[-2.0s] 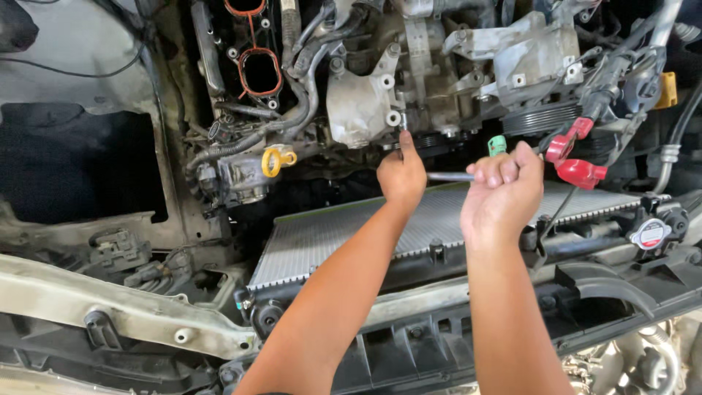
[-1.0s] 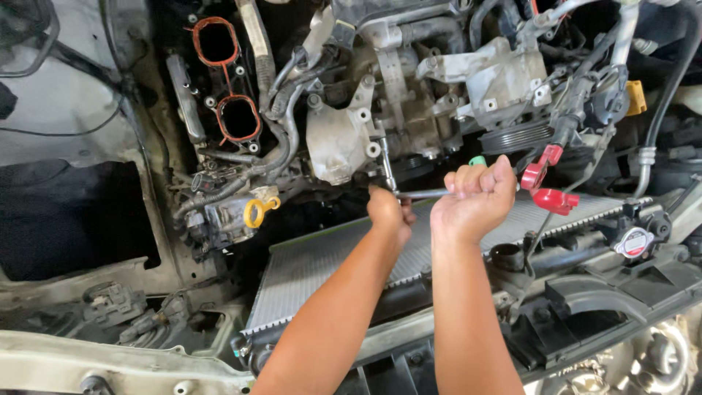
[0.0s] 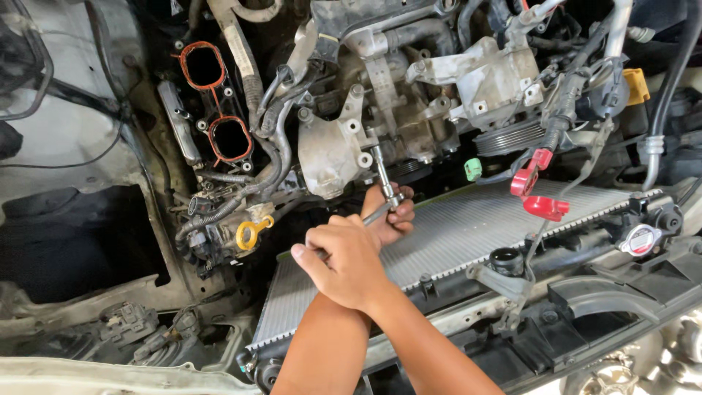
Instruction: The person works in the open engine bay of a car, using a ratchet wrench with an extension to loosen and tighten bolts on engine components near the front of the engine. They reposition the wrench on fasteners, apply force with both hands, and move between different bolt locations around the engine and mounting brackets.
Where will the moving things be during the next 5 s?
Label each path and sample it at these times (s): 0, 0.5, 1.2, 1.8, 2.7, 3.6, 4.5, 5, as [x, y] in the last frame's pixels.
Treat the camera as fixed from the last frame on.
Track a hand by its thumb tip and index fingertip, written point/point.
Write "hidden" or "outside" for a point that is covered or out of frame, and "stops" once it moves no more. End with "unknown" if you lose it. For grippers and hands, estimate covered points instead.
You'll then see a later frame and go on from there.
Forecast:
chrome ratchet wrench with extension: [365, 221] [366, 220] [441, 208] [444, 197] [379, 207] [450, 202] [427, 190] [425, 188]
left hand: [398, 183]/[404, 196] [400, 193]/[405, 202] [379, 181]/[396, 187] [379, 185]/[394, 186] [385, 175]/[398, 184] [394, 179]/[404, 185] [378, 183]/[390, 178] [379, 178]/[380, 178]
right hand: [294, 253]/[321, 261] [304, 258]/[320, 261] [514, 198]/[504, 220] [515, 183]/[507, 202] [321, 235]/[327, 242] [542, 188]/[517, 207] [507, 169]/[484, 189] [514, 166]/[484, 188]

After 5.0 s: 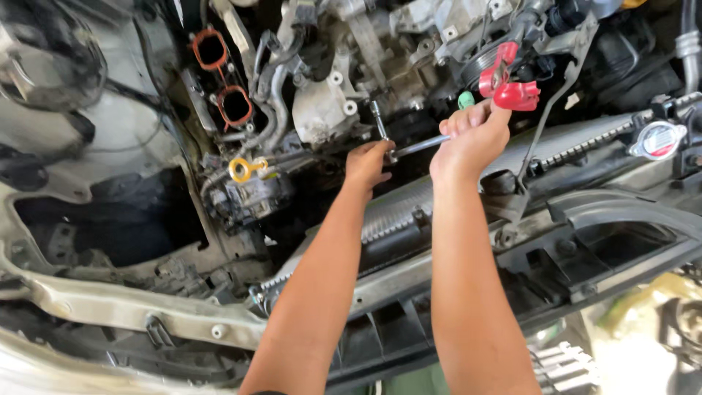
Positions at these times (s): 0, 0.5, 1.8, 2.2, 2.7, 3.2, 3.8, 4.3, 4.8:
chrome ratchet wrench with extension: [430, 143] [429, 143] [396, 150] [440, 144] [442, 133] [370, 135] [440, 134] [446, 130] [449, 126]
left hand: [390, 144]/[393, 146] [390, 142]/[391, 149] [393, 134]/[396, 140] [394, 130]/[395, 140] [393, 125]/[395, 135] [388, 121]/[394, 132] [397, 132]/[403, 140] [392, 128]/[398, 130] [392, 126]/[399, 130]
right hand: [508, 94]/[481, 125] [506, 91]/[483, 123] [414, 126]/[402, 140] [500, 110]/[495, 117] [489, 103]/[483, 97] [357, 145]/[357, 144] [455, 103]/[447, 109] [488, 101]/[482, 96] [479, 105]/[481, 92]

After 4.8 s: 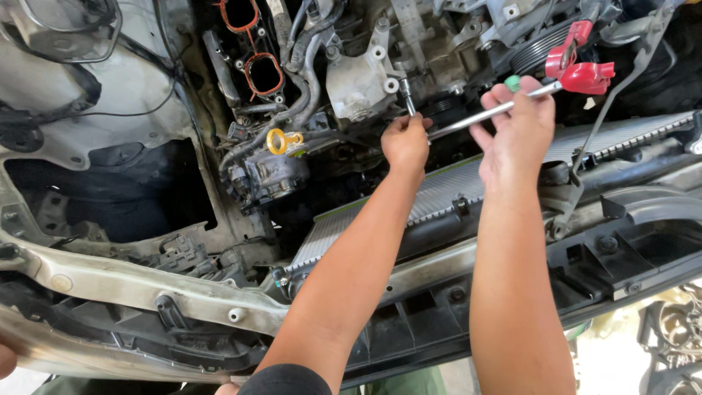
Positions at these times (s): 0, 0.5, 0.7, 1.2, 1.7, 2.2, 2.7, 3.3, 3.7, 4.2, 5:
chrome ratchet wrench with extension: [483, 115] [418, 139] [437, 132] [482, 120] [414, 125] [482, 121] [452, 117] [473, 133] [484, 124] [426, 134] [484, 121]
right hand: [523, 93]/[525, 80] [403, 163]/[394, 153] [434, 126]/[425, 129] [513, 99]/[525, 83] [384, 145]/[378, 139] [530, 87]/[516, 75] [462, 91]/[453, 85] [535, 106]/[526, 103] [537, 104]/[531, 93] [420, 138]/[415, 140] [527, 101]/[526, 91]

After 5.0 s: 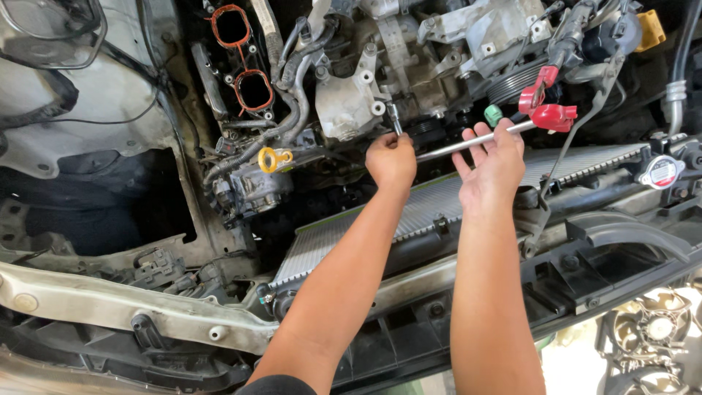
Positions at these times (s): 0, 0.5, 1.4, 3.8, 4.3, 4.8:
chrome ratchet wrench with extension: [463, 145] [467, 150] [387, 124] outside outside outside
left hand: [404, 135]/[401, 137] [405, 134]/[400, 137] [315, 126]/[303, 124] [387, 25]/[377, 31] [378, 26]/[374, 30] [378, 23]/[367, 27]
right hand: [503, 129]/[501, 119] [501, 132]/[493, 128] [436, 116]/[429, 110] unknown

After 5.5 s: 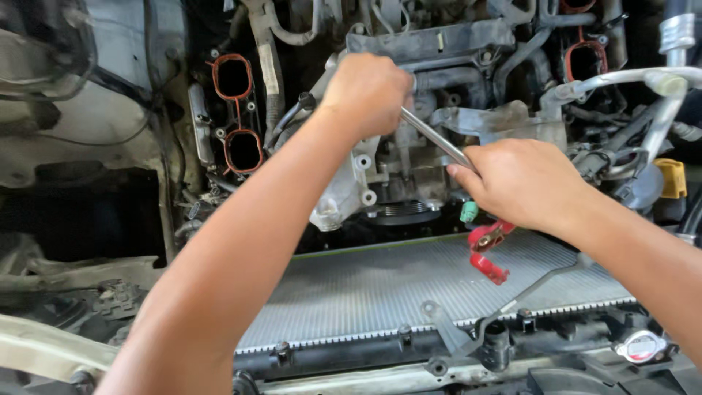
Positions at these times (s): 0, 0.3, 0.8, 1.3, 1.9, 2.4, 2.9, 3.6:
chrome ratchet wrench with extension: [444, 145] [443, 133] [444, 107] [437, 102] [443, 115] [438, 102] [442, 95] [451, 98]
left hand: [406, 101]/[391, 97] [403, 93]/[393, 97] [393, 88]/[388, 92] [390, 82]/[383, 88] [401, 87]/[389, 92] [403, 78]/[387, 88] [392, 72]/[383, 79] [405, 82]/[396, 80]
right hand: [455, 166]/[481, 170] [459, 154]/[485, 161] [448, 110]/[477, 127] [443, 103]/[472, 113] [451, 127]/[473, 133] [453, 97]/[474, 111] [430, 91]/[445, 91] [446, 109]/[479, 112]

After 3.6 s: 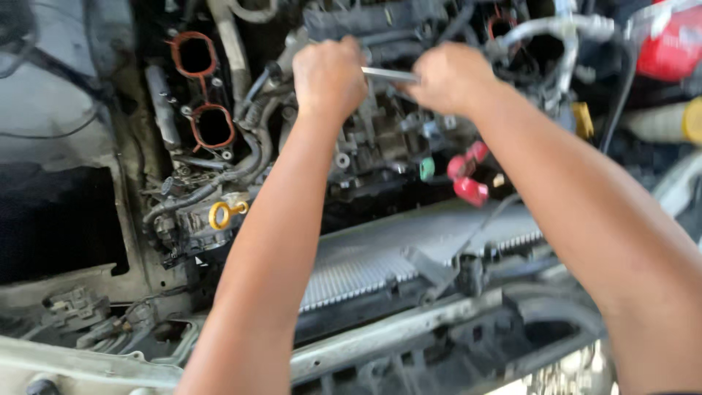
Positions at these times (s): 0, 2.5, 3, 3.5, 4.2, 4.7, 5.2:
chrome ratchet wrench with extension: [399, 76] hidden [344, 71] [332, 51] [320, 51] [311, 52] [336, 104]

